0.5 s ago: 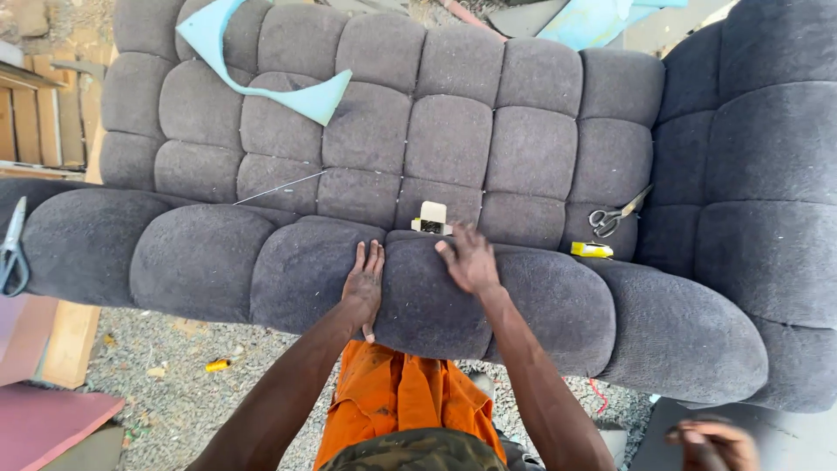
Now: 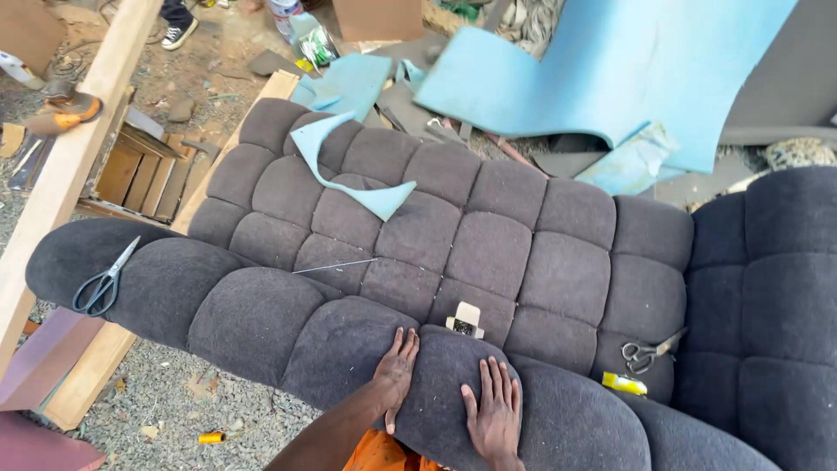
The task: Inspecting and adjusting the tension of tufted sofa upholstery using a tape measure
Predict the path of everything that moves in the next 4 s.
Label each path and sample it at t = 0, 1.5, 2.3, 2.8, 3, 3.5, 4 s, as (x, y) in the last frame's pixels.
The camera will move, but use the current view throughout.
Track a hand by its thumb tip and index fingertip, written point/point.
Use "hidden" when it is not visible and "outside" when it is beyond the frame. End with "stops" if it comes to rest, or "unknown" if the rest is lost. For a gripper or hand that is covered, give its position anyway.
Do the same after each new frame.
left hand: (386, 425)/(414, 352) (403, 443)/(409, 384) (406, 415)/(414, 383) (413, 463)/(432, 384) (407, 457)/(432, 383) (405, 449)/(433, 383) (402, 447)/(431, 381)
right hand: (466, 388)/(484, 361) (462, 442)/(498, 406) (460, 446)/(499, 412) (461, 445)/(499, 410) (460, 443)/(498, 410) (460, 456)/(490, 421) outside

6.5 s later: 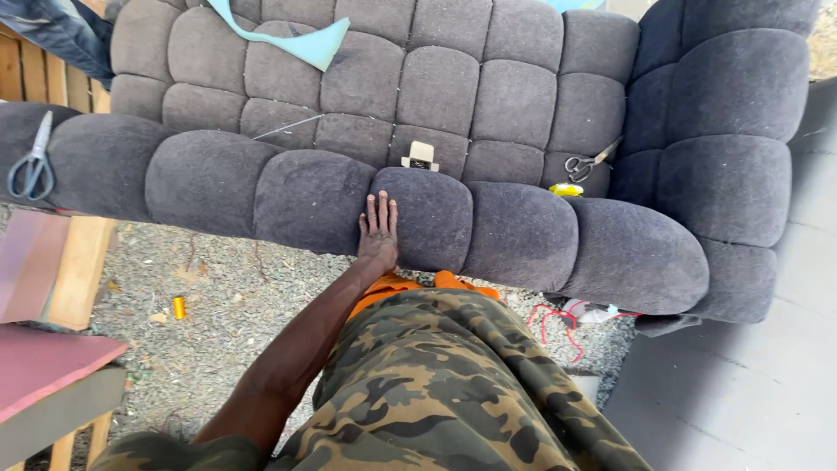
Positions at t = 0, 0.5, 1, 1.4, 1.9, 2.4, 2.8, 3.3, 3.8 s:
yellow-orange tape measure: hidden hidden (453, 141) (453, 141) (453, 141) (453, 141) (455, 152) (494, 125) (503, 290)
left hand: (391, 271)/(391, 204) (393, 270)/(393, 202) (391, 261)/(391, 202) (393, 262)/(389, 201) (408, 261)/(388, 201) (435, 159)/(428, 152) (459, 167)/(445, 135) (487, 140)/(488, 122) (505, 290)/(503, 289)

